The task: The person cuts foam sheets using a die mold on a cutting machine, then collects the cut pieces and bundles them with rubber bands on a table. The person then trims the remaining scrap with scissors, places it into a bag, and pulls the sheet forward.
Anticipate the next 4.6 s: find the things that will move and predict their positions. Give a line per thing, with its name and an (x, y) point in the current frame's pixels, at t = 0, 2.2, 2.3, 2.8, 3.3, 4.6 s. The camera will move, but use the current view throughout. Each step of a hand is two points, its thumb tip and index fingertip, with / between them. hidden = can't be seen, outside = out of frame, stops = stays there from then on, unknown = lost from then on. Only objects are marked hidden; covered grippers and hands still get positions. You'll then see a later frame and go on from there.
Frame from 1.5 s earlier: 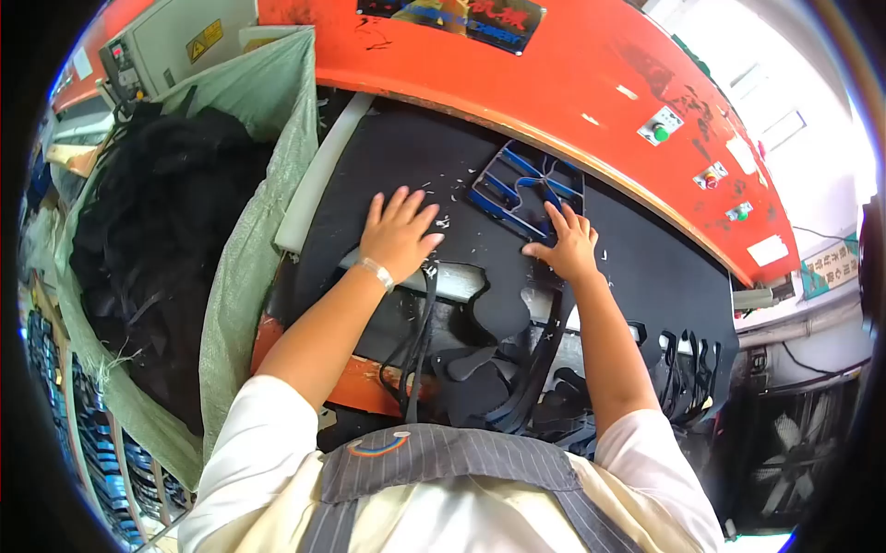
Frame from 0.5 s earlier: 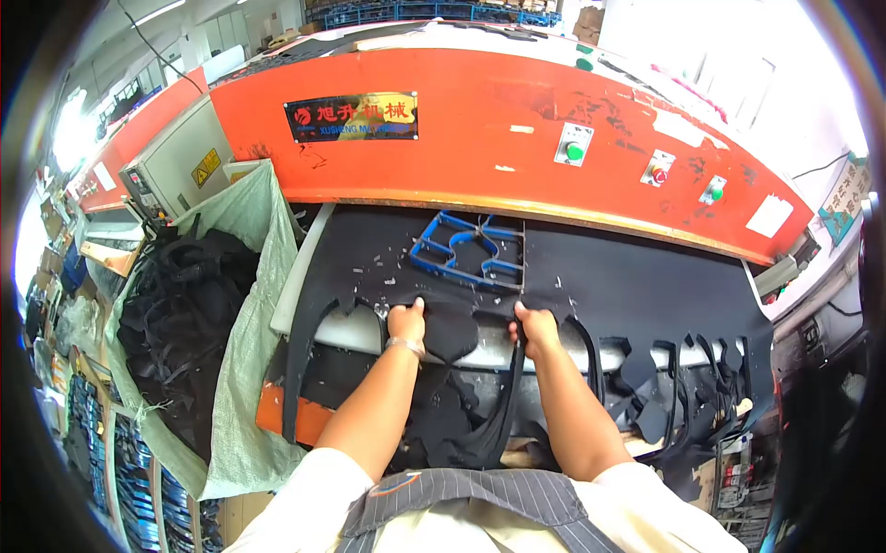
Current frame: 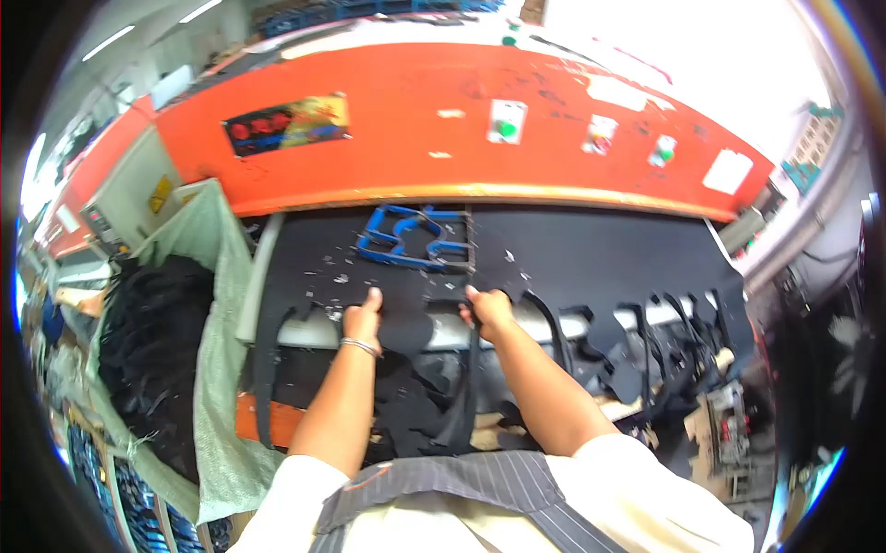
blue metal die mold: (419, 236) (419, 236) (419, 236) (419, 236) (400, 243) (317, 234)
black foam sheet: (491, 263) (454, 255) (466, 257) (475, 265) (475, 265) (452, 255)
sliding cutting table with orange and wooden edge: (491, 366) (491, 366) (491, 366) (491, 366) (491, 366) (439, 325)
left hand: (375, 288)/(378, 296) (383, 297)/(368, 310) (380, 298)/(362, 311) (353, 314)/(346, 311) (281, 334)/(269, 316) (292, 270)/(273, 254)
right hand: (466, 288)/(465, 297) (597, 283)/(612, 296) (596, 292)/(600, 282) (601, 292)/(620, 289) (437, 288)/(453, 263) (352, 256)/(361, 210)

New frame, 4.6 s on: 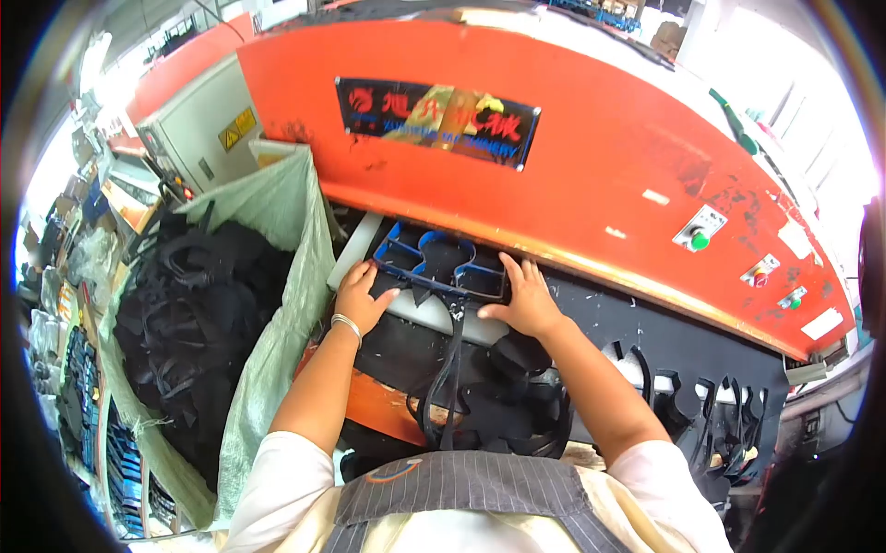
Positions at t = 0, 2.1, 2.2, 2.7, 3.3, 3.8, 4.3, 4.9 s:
blue metal die mold: (442, 261) hidden hidden (451, 259) (416, 317) (413, 327) (416, 326) (419, 319)
black foam sheet: (568, 315) (570, 342) stops
sliding cutting table with orange and wooden edge: (526, 387) (521, 340) (519, 337) (555, 370) (546, 463) stops
left hand: (394, 290)/(373, 260) (577, 336)/(558, 332) (575, 337)/(557, 334) (555, 420)/(537, 416) (366, 365)/(360, 352) (361, 383)/(353, 374) (358, 382)/(352, 378) (351, 375)/(345, 369)
right hand: (481, 314)/(508, 256) (791, 276)/(804, 271) (749, 279)/(761, 263) (587, 445)/(597, 431) (414, 380)/(427, 340) (386, 387)/(407, 317) (436, 410)/(440, 409) (353, 327)/(388, 309)

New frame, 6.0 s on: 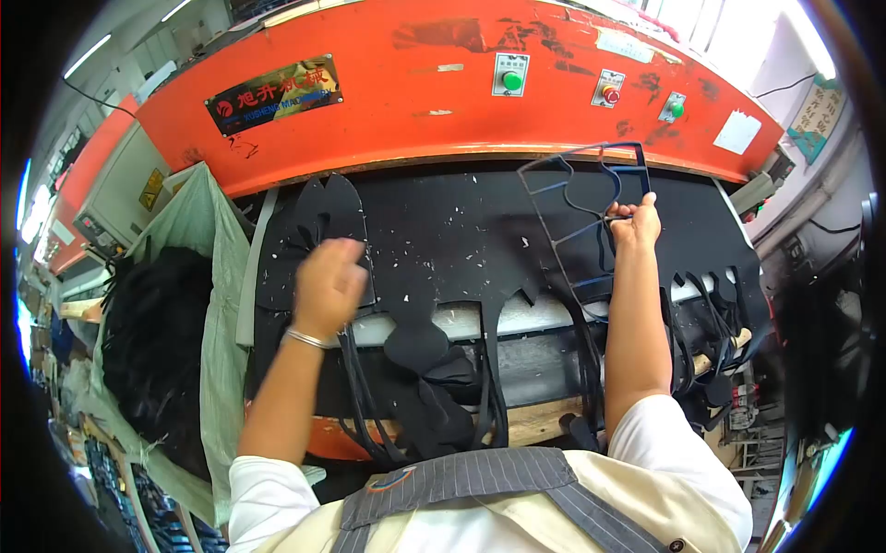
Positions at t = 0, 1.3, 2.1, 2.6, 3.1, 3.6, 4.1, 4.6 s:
blue metal die mold: (588, 218) (591, 226) (591, 226) (591, 226) (592, 222) (566, 213) (410, 222) (410, 222)
left hand: (357, 278)/(357, 249) (448, 277)/(464, 269) (469, 287)/(466, 282) (468, 288)/(470, 284) (430, 320)/(428, 305) (365, 219)/(355, 199) (350, 235)/(347, 214) (341, 212)/(331, 191)
right hand: (650, 192)/(635, 198) (620, 311)/(634, 253) (513, 278)/(498, 263) (493, 269)/(474, 248) (613, 298)/(615, 234) (587, 294)/(594, 244) (433, 294)/(442, 235) (438, 301)/(451, 238)

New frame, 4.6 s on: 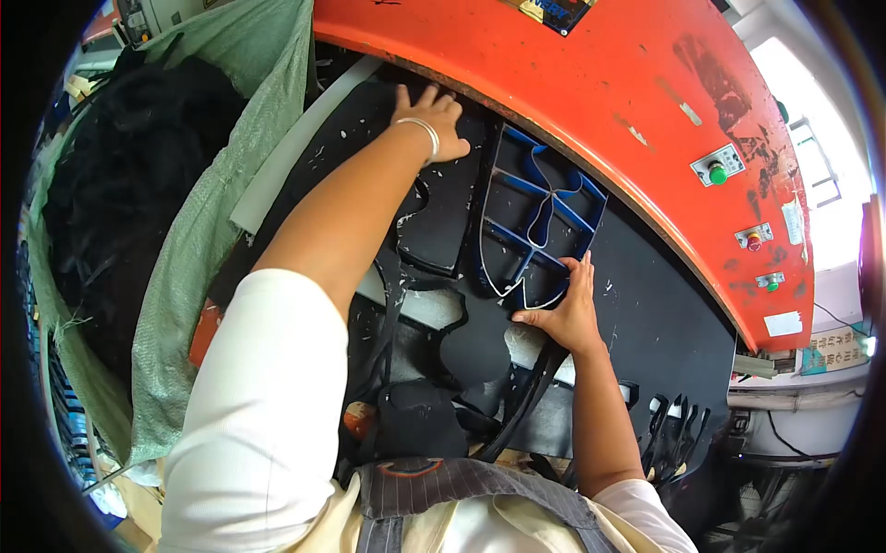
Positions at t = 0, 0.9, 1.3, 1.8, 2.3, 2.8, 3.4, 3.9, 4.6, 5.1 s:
blue metal die mold: (539, 217) (540, 224) (560, 228) (560, 228) (560, 228) (560, 228) (560, 228) (538, 217) (536, 212) (548, 210)
black foam sheet: (540, 263) (549, 269) (597, 285) (599, 249) stops
sliding cutting table with orange and wooden edge: (478, 380) (493, 380) (573, 383) (674, 281) (560, 305) (498, 301) (482, 369) (491, 388) stops
left hand: (458, 145)/(457, 111) (458, 243)/(471, 202) (502, 227)/(503, 194) (770, 253)/(751, 257) (596, 291)/(572, 287) (581, 311)/(547, 306) (564, 483)/(538, 448) (500, 309)/(495, 301) (509, 328)/(500, 315) (537, 318)/(533, 305)
right hand: (514, 322)/(564, 262) (526, 310)/(569, 252) (646, 323)/(664, 246) (789, 274)/(797, 282) (719, 317)/(714, 311) (644, 353)/(650, 340) (670, 438)/(669, 437) (545, 315)/(547, 313) (695, 262)/(674, 197) (479, 195)/(499, 186)

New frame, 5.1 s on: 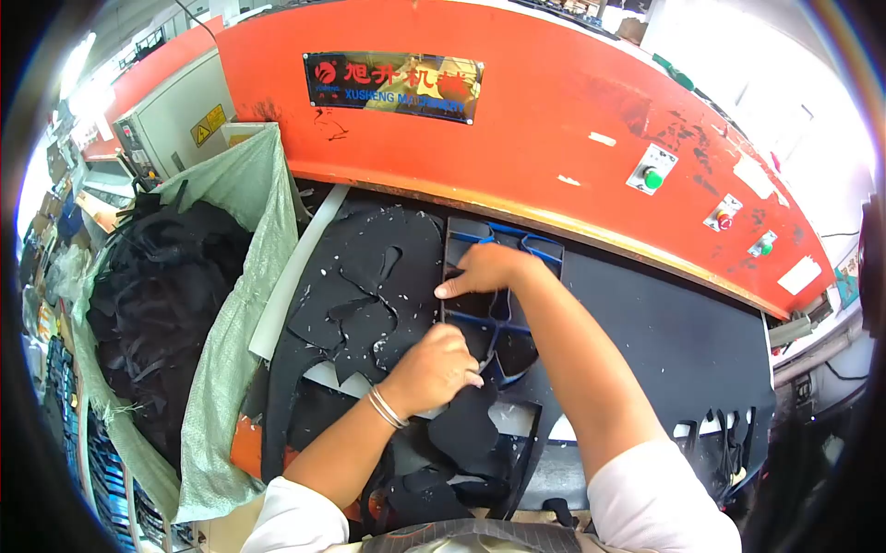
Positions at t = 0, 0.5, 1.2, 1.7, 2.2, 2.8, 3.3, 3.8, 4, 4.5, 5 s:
blue metal die mold: (501, 297) (505, 310) (705, 357) (698, 361) (682, 355) (594, 325) (595, 334) (593, 333) (592, 336) (603, 397) hidden
black foam sheet: (533, 325) (533, 325) (533, 325) (533, 325) (533, 325) (533, 325) (533, 325) (533, 325) (565, 346) (612, 412) outside
sliding cutting table with orange and wooden edge: (512, 456) (512, 456) (512, 456) (512, 456) (512, 456) (512, 456) (512, 456) (512, 456) (539, 450) (583, 473) outside
left hand: (478, 383)/(472, 375) (451, 312)/(448, 286) (566, 375)/(560, 339) (583, 287)/(573, 265) (571, 352)/(575, 323) (543, 402)/(532, 362) (541, 392)/(534, 359) (538, 385)/(532, 357) (539, 385)/(532, 356) (563, 426)/(551, 401) (697, 552)/outside
right hand: (440, 298)/(470, 281) (469, 350)/(467, 301) (749, 352)/(745, 355) (714, 388)/(719, 377) (704, 378)/(704, 372) (621, 347)/(623, 342) (610, 412)/(643, 355) (609, 397)/(638, 365) (610, 395)/(636, 361) (720, 435)/(762, 404) unknown

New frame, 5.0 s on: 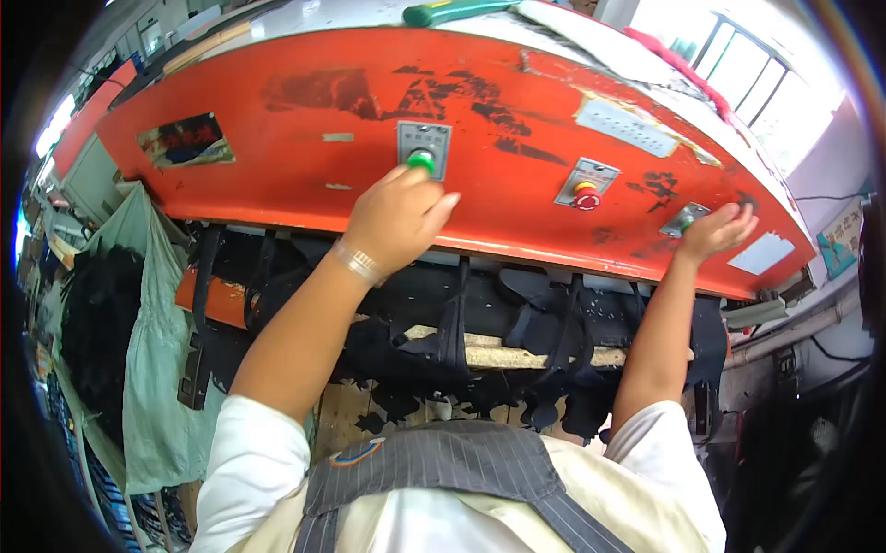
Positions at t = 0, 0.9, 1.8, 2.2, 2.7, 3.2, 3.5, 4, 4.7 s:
blue metal die mold: hidden hidden (393, 347) (380, 347) (389, 353) (412, 364) (603, 402) (643, 358) (610, 362)
sliding cutting table with orange and wooden edge: (457, 311) (439, 305) (427, 463) stops
left hand: (452, 199)/(427, 210) (412, 354)/(379, 344) (367, 411)/(360, 405) (358, 411)/(351, 407) (362, 415)/(353, 407) (362, 340)/(367, 324) (352, 339)/(372, 313) (481, 421)/(467, 384) (477, 377)/(475, 340)
right hand: (728, 203)/(745, 204) (477, 382)/(495, 354) (384, 423)/(402, 414) (370, 423)/(405, 417) (328, 328)/(374, 328) (343, 360)/(367, 343) (693, 319)/(678, 331) (683, 351)/(676, 346) (621, 385)/(620, 380)

